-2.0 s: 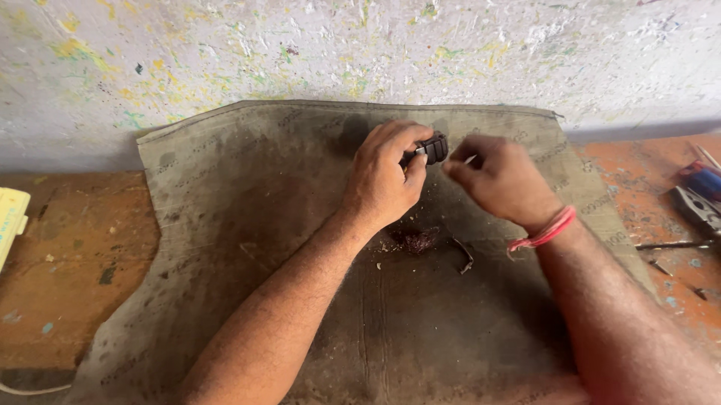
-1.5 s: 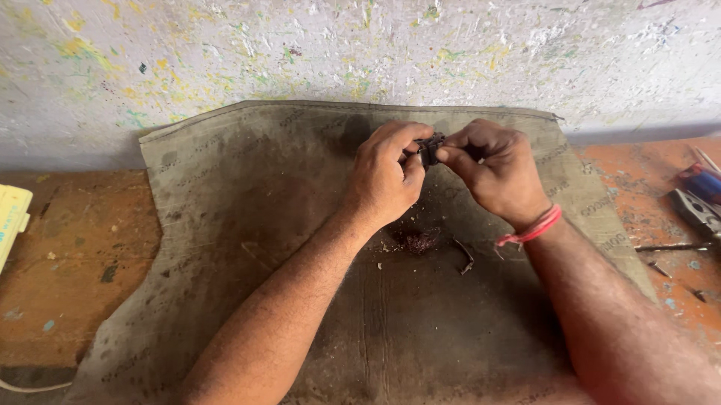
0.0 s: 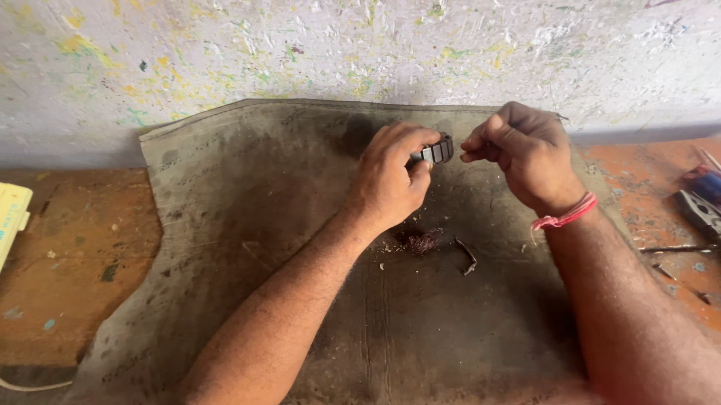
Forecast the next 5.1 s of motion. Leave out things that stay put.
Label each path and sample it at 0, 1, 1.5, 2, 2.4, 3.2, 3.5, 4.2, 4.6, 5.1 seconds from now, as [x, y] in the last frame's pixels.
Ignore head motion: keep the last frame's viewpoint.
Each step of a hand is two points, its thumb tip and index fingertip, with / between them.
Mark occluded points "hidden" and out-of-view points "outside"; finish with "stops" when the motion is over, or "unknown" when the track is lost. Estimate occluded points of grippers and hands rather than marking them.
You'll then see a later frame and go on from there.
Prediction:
left hand: [425, 163]/[435, 137] [433, 172]/[421, 136] [431, 169]/[423, 142] [428, 173]/[424, 139] [426, 180]/[426, 139] [426, 183]/[431, 119] [436, 178]/[430, 123] [426, 179]/[427, 123] stops
right hand: [492, 120]/[482, 136] [460, 158]/[466, 155] [443, 180]/[452, 168] [446, 165]/[454, 169] [440, 166]/[451, 159] [448, 190]/[453, 196] [493, 134]/[495, 135] [492, 150]/[478, 152] [493, 139]/[480, 135] [454, 158]/[453, 149]

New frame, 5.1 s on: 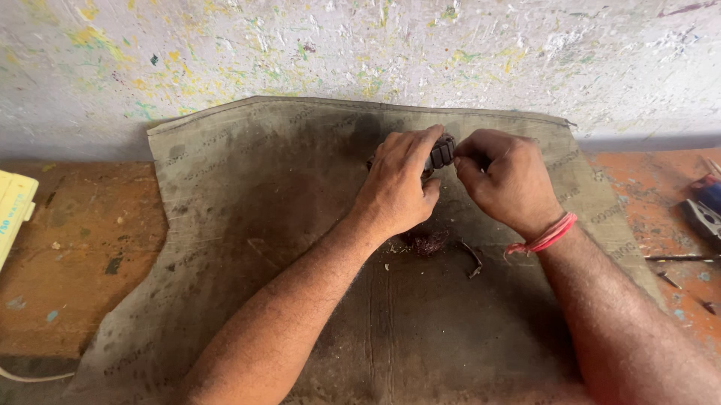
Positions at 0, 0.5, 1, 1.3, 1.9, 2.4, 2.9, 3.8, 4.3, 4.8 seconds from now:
left hand: [434, 183]/[438, 127] [434, 186]/[438, 131] [420, 186]/[433, 122] [419, 181]/[437, 124] [421, 181]/[439, 131] [425, 181]/[440, 136] [424, 181]/[440, 125] [419, 180]/[436, 123] stops
right hand: [462, 161]/[461, 152] [462, 140]/[472, 137] [449, 169]/[444, 167] [519, 116]/[503, 129] [512, 133]/[492, 140] [462, 158]/[464, 139] [463, 187]/[465, 191] [465, 173]/[471, 171] [446, 173]/[442, 176] [478, 146]/[471, 162]

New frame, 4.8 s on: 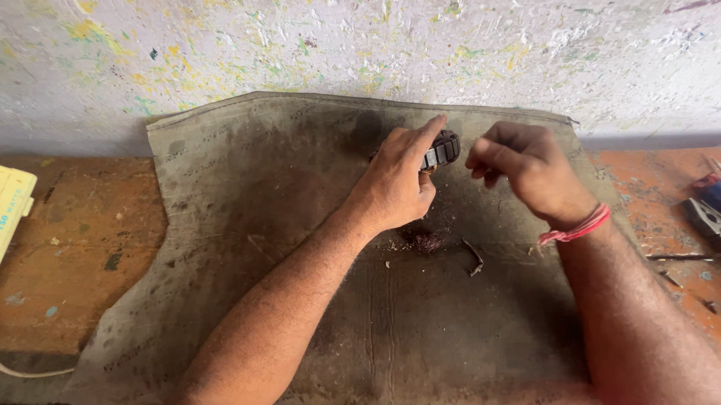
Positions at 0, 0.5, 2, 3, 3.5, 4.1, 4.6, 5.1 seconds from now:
left hand: [420, 178]/[437, 116] [422, 178]/[439, 117] [451, 170]/[448, 157] [435, 155]/[447, 132] [428, 158]/[450, 136] [426, 165]/[453, 130] [424, 164]/[451, 132] [465, 208]/[490, 155]
right hand: [483, 143]/[475, 159] [454, 154]/[463, 152] [489, 160]/[486, 163] [469, 141]/[472, 144] [478, 140]/[482, 146] [525, 113]/[521, 120] [480, 179]/[480, 177] [469, 224]/[463, 215]

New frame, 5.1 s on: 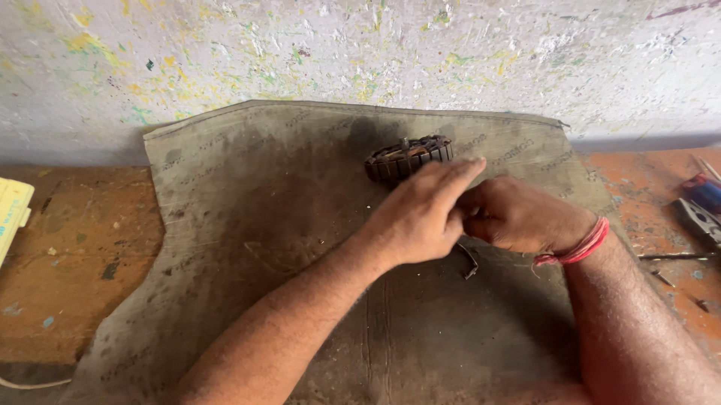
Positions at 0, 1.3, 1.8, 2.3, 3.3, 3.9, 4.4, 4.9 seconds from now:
tangled copper wire bundle: hidden hidden hidden [451, 179] hidden [465, 148] [440, 171] [465, 156]
left hand: [459, 209]/[482, 157] [435, 227]/[462, 196] [432, 253]/[420, 233] [466, 192]/[444, 178] [455, 177]/[453, 173] [450, 163]/[438, 145] [440, 172]/[441, 157] [442, 161]/[437, 149]
right hand: [463, 225]/[457, 217] [461, 237]/[462, 215] [489, 224]/[471, 210] [504, 181]/[483, 142] [410, 302]/[398, 213] [453, 176]/[465, 121] [460, 187]/[464, 173] [496, 155]/[457, 131]

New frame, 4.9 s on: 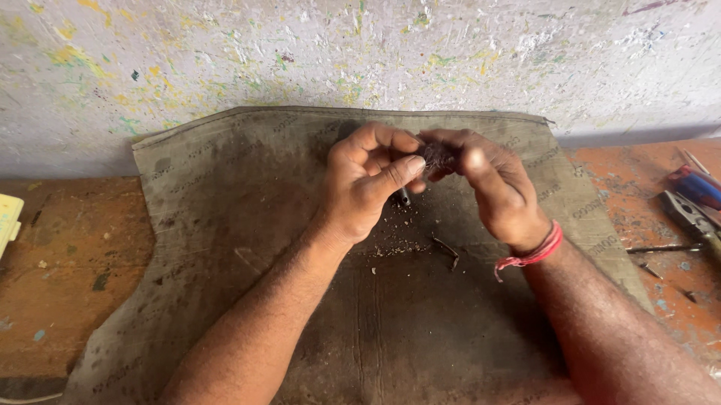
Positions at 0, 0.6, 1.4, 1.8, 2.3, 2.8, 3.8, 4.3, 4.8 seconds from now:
tangled copper wire bundle: [436, 159] [488, 157] [458, 187] [445, 201] [435, 192] hidden hidden hidden hidden
left hand: [416, 165]/[410, 153] [415, 161]/[413, 132] [457, 216]/[449, 163] [465, 213]/[449, 195] [442, 204]/[432, 190] [481, 216]/[465, 178] [439, 186]/[449, 161] [464, 223]/[463, 179] [416, 190]/[434, 171]
right hand: [465, 157]/[429, 135] [467, 158]/[454, 151] [454, 153]/[456, 174] [451, 176]/[459, 214] [436, 201]/[425, 164] [451, 138]/[458, 169] [453, 154]/[431, 127] [458, 135]/[449, 149] [456, 172]/[446, 167]

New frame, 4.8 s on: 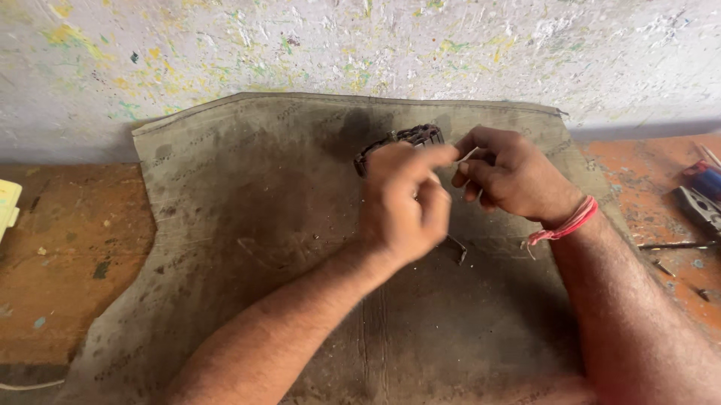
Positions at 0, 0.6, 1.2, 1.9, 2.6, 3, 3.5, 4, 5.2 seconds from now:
round slotted motor stator: [398, 147] [410, 149] stops
tangled copper wire bundle: hidden hidden [465, 199] [467, 194] [460, 194] [466, 194] [473, 194] [471, 216] hidden
left hand: [425, 181]/[444, 161] [397, 148]/[406, 134] [399, 152]/[406, 141] [399, 153]/[406, 143] [399, 153]/[406, 141] [399, 151]/[406, 140] [399, 152]/[406, 140] [403, 157]/[410, 142] [416, 167]/[421, 138]
right hand: [465, 162]/[455, 158] [445, 165]/[444, 165] [452, 225]/[455, 204] [457, 141]/[455, 140] [469, 137]/[456, 120] [454, 204]/[455, 201] [459, 161]/[467, 116] [456, 161]/[446, 145] [446, 244]/[447, 248]

